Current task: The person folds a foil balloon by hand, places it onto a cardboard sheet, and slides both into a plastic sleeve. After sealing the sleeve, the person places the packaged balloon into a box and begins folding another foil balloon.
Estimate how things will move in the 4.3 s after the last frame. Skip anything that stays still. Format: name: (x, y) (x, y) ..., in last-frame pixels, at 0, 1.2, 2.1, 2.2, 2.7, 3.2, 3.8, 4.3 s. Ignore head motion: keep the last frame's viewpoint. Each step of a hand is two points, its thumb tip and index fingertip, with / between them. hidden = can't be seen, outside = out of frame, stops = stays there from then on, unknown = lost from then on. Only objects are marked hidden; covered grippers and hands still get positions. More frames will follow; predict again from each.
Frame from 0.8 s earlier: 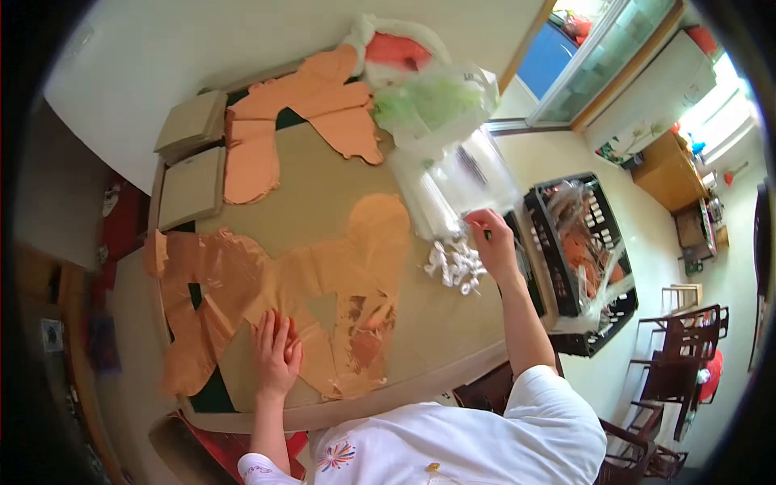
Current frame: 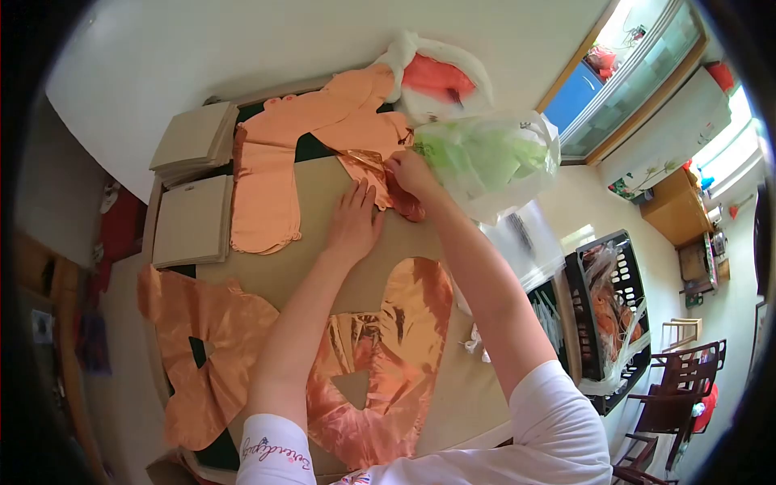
large rose-gold foil balloon: (388, 364) (368, 352) (360, 354) (361, 352) (364, 352) (362, 353) stops
left hand: (380, 212)/(370, 185) (330, 415)/(319, 395) (358, 413)/(350, 388) (358, 411)/(350, 387) (354, 408)/(343, 387) (364, 417)/(362, 398) stops
right hand: (386, 160)/(393, 166) (370, 431)/(376, 427) (406, 340)/(410, 313) (404, 325)/(407, 294) (398, 319)/(404, 289) stops

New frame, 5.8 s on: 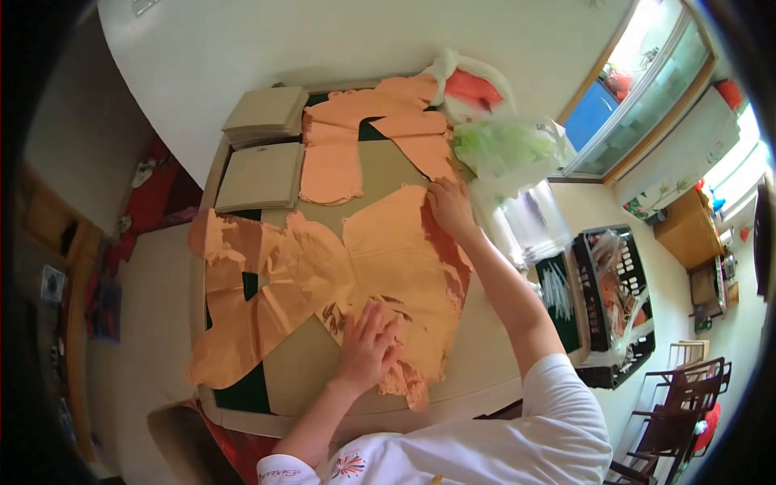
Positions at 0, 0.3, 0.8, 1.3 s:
left hand: (394, 338)/(394, 311) (323, 208)/(328, 193) (329, 178)/(325, 178) (331, 178)/(328, 163)
right hand: (431, 191)/(430, 182) (352, 186)/(344, 172) (341, 177)/(340, 172) (357, 153)/(357, 159)

